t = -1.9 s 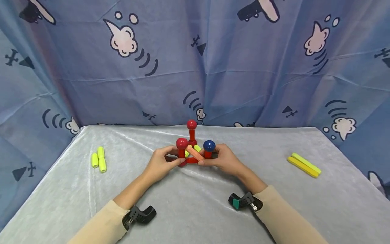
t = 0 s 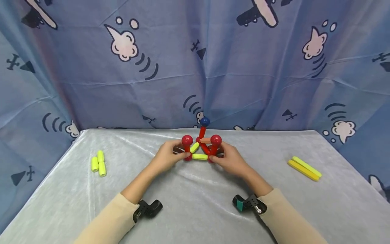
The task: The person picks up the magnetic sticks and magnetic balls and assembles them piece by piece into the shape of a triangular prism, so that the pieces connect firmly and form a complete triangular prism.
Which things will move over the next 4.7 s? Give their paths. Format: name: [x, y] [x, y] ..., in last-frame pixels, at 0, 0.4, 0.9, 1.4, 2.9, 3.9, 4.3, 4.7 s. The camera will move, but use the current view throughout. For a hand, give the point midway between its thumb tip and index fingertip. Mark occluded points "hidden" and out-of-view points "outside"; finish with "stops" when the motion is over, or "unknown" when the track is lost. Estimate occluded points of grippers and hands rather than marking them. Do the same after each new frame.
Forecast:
long yellow magnetic stick: [303, 170] [303, 170] [303, 170] [296, 167] [199, 146] [201, 148] stops
right hand: [215, 151] [235, 154] [300, 162] [296, 165] [204, 147] [214, 145] stops

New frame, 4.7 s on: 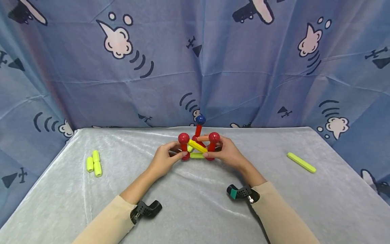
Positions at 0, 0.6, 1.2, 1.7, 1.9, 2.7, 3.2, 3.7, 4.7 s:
magnetic stick-and-ball prism frame: [199, 144] [200, 144] [207, 145] stops
long yellow magnetic stick: [199, 146] [200, 147] [208, 143] [214, 140] [213, 139] [214, 140] [213, 140] [214, 139] hidden
long lime-green magnetic stick: [302, 163] [302, 163] [302, 163] [302, 163] [302, 163] [302, 163] [302, 163] [270, 152] [207, 130]
left hand: [193, 149] [195, 150] [221, 162] unknown
right hand: [210, 146] [215, 146] [225, 147] [224, 152] [224, 152] [250, 150] [297, 154] unknown

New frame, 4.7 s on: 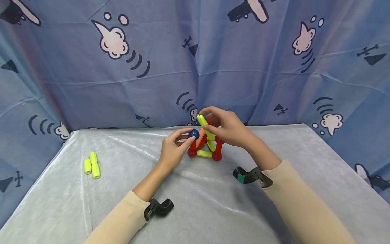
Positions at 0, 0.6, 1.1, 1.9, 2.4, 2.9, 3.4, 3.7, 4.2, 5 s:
long yellow magnetic stick: hidden hidden hidden [212, 138] [212, 138] [214, 136] [211, 131] [208, 131] [199, 134] [198, 133]
long lime-green magnetic stick: [206, 127] [207, 145] [206, 143] [207, 142] [208, 145] [214, 145] [212, 141] [211, 139] stops
short lime-green magnetic stick: [93, 158] [93, 158] [93, 158] [93, 158] [93, 158] [93, 158] [93, 158] [93, 158] [93, 158] [101, 154]
left hand: [200, 133] [198, 132] [199, 133] [199, 133] [200, 133] [206, 143] [216, 152] [198, 138] [193, 147] [107, 161]
right hand: [208, 123] [208, 141] [208, 139] [220, 152] [218, 153] [224, 149] [229, 142] [223, 142] [218, 146] [216, 145]

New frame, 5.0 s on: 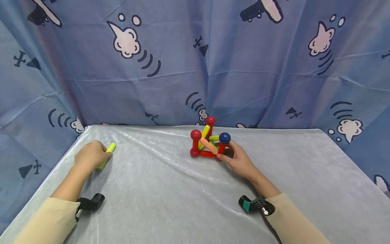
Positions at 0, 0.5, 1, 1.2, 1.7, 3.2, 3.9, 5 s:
long yellow magnetic stick: [205, 134] [205, 133] [204, 133] [204, 134] [204, 133] [207, 128] [205, 128] [210, 151]
short lime-green magnetic stick: [110, 148] [124, 140] [131, 141] [132, 141] [143, 134] [211, 137] [215, 136] [225, 137]
left hand: [116, 156] [130, 144] [136, 145] [136, 144] [148, 136] [218, 139] [216, 136] [192, 133]
right hand: [223, 146] [223, 147] [223, 147] [223, 147] [223, 147] [230, 137] [233, 132] [226, 137]

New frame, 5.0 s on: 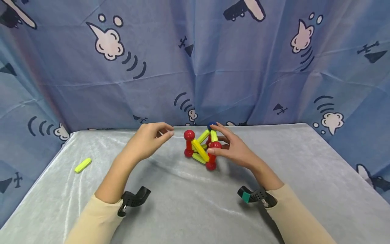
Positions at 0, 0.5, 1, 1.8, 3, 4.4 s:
long yellow magnetic stick: [200, 150] [201, 150] [200, 151] [202, 152] [209, 147] hidden
long lime-green magnetic stick: [203, 137] [201, 136] [201, 137] hidden [200, 131] [202, 151]
short lime-green magnetic stick: [214, 136] [213, 135] [213, 135] [213, 135] [211, 127] [210, 134]
short lime-green magnetic stick: [120, 167] [120, 167] [129, 163] [200, 136] [210, 137] [218, 144]
left hand: [181, 133] [138, 157] [141, 161] [211, 136] [209, 141] unknown
right hand: [216, 136] [215, 135] [215, 136] [215, 136] [223, 132] [222, 132]

